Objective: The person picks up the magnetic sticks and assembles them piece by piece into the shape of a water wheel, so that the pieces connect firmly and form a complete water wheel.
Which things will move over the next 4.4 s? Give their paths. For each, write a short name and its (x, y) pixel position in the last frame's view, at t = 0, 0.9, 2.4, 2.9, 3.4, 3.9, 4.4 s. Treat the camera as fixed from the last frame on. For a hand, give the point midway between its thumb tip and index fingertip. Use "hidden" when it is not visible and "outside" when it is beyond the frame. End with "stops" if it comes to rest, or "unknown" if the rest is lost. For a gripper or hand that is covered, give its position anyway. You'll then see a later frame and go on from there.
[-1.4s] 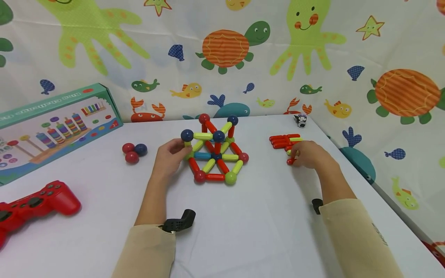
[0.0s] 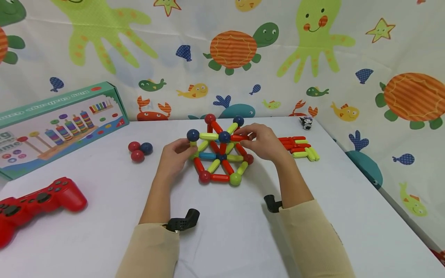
yellow-green magnetic stick: (300, 154) (297, 155) (294, 160) (274, 145) (251, 148) stops
right hand: (233, 139) (293, 154) (290, 162) (269, 147) (246, 147) stops

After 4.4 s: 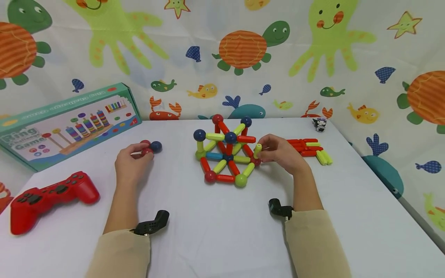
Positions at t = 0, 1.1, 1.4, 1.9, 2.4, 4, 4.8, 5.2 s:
red magnetic stick: (246, 139) (246, 139) (246, 139) (246, 139) (246, 139) (244, 148) (234, 152) (220, 142)
yellow-green magnetic stick: (257, 151) (258, 151) (258, 153) (258, 152) (258, 152) (251, 168) (231, 177) (207, 161)
red magnetic ball: (147, 152) (259, 137) (264, 139) (261, 140) (261, 141) (255, 158) (233, 165) (207, 150)
left hand: (144, 147) (258, 136) (263, 140) (262, 138) (188, 122) (198, 144) (202, 150) (192, 136)
right hand: (254, 150) (254, 149) (253, 148) (253, 148) (252, 151) (260, 146) (258, 146) (263, 150)

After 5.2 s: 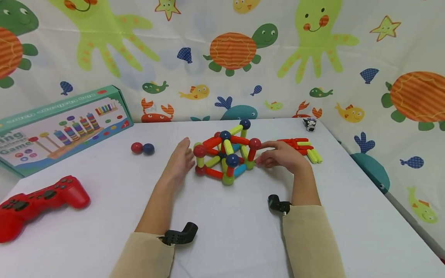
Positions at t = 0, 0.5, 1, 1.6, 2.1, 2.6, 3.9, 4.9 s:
red magnetic stick: (213, 143) (212, 142) (211, 133) (211, 132) (211, 132) (211, 132) hidden hidden
yellow-green magnetic stick: (200, 161) (199, 160) (198, 143) stops
red magnetic ball: (200, 151) (198, 149) (196, 133) stops
red magnetic stick: (302, 152) (302, 152) (302, 152) (299, 152) (296, 153) (292, 160) (199, 132) (201, 138)
left hand: (184, 137) (188, 145) (186, 139) (192, 144) (192, 145) (192, 145) (195, 147) (196, 145)
right hand: (255, 150) (246, 145) (254, 146) (281, 141) (296, 152) (289, 162) (197, 132) (196, 137)

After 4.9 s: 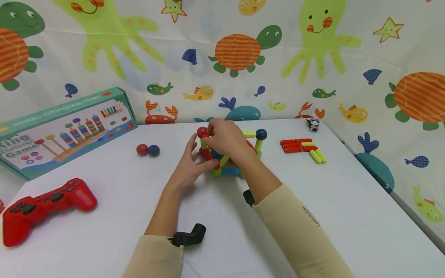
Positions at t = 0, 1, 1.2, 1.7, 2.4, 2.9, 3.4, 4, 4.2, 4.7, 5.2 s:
red magnetic stick: (291, 150) (291, 150) (291, 150) (289, 149) (287, 156) (256, 138) (232, 151) stops
red magnetic stick: (291, 146) (291, 146) (291, 146) (291, 146) (291, 146) (291, 146) (291, 146) (288, 145) (288, 145) (287, 145) (272, 151)
right hand: (202, 138) (209, 131) (232, 121) (286, 144) (285, 157) (253, 143) (226, 156) (244, 138) (264, 134) (287, 147) (270, 154)

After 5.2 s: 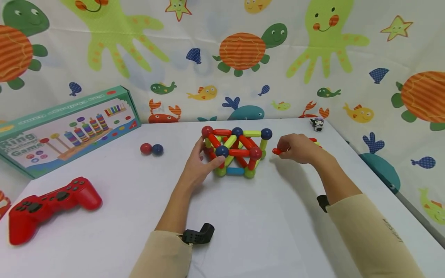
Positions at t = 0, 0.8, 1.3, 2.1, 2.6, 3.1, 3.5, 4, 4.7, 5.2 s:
magnetic stick and ball wheel: (236, 151) (235, 150) (235, 150) (235, 151) (236, 151) (236, 150) (236, 150) (235, 144) stops
red magnetic stick: (222, 132) (222, 132) (222, 132) (222, 132) (222, 132) (222, 132) (222, 133) (219, 133) (218, 137) (217, 145)
red magnetic ball: (207, 131) (207, 132) (207, 131) (207, 131) (207, 131) (209, 131) (209, 132) (206, 134) (203, 138) (201, 145)
red magnetic stick: (214, 141) (214, 141) (214, 141) (214, 141) (213, 141) (213, 141) (214, 142) (211, 145) (210, 151) (210, 159)
red magnetic stick: (238, 153) (239, 153) (239, 153) (239, 153) (238, 152) (238, 152) (238, 154) (237, 159) (236, 164) (236, 172)
red magnetic stick: (277, 151) (265, 145) (262, 143) (261, 143) (261, 142) (261, 142) (261, 144) (261, 145) (260, 149) (260, 157)
right hand: (275, 154) (260, 149) (256, 147) (258, 126) (255, 123) (251, 125) (250, 125) (248, 121) (250, 117) (253, 115)

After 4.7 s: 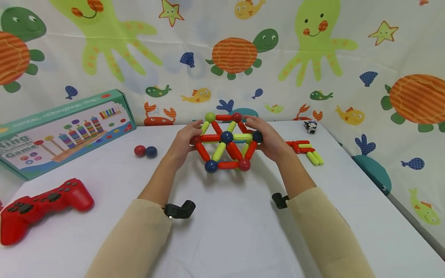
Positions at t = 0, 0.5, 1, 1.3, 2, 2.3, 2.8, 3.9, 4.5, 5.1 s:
red magnetic stick: (210, 138) (209, 146) (208, 154) (208, 157) stops
red magnetic ball: (195, 140) (193, 146) (192, 155) (192, 158) stops
red magnetic stick: (202, 152) (201, 160) (200, 168) stops
red magnetic stick: (228, 165) (227, 173) (225, 179) (226, 180) (224, 178) stops
red magnetic stick: (250, 151) (250, 158) (250, 166) (250, 168) (246, 170) stops
red magnetic stick: hidden (287, 144) (287, 144) (287, 144) (287, 144) (287, 144) (287, 144) (283, 143) (273, 139) (249, 133)
left hand: (197, 125) (195, 125) (190, 125) (186, 130) stops
right hand: (242, 119) (244, 117) (254, 119) (254, 125) (251, 126) (250, 124) (246, 129) (276, 142) (270, 142) (242, 135)

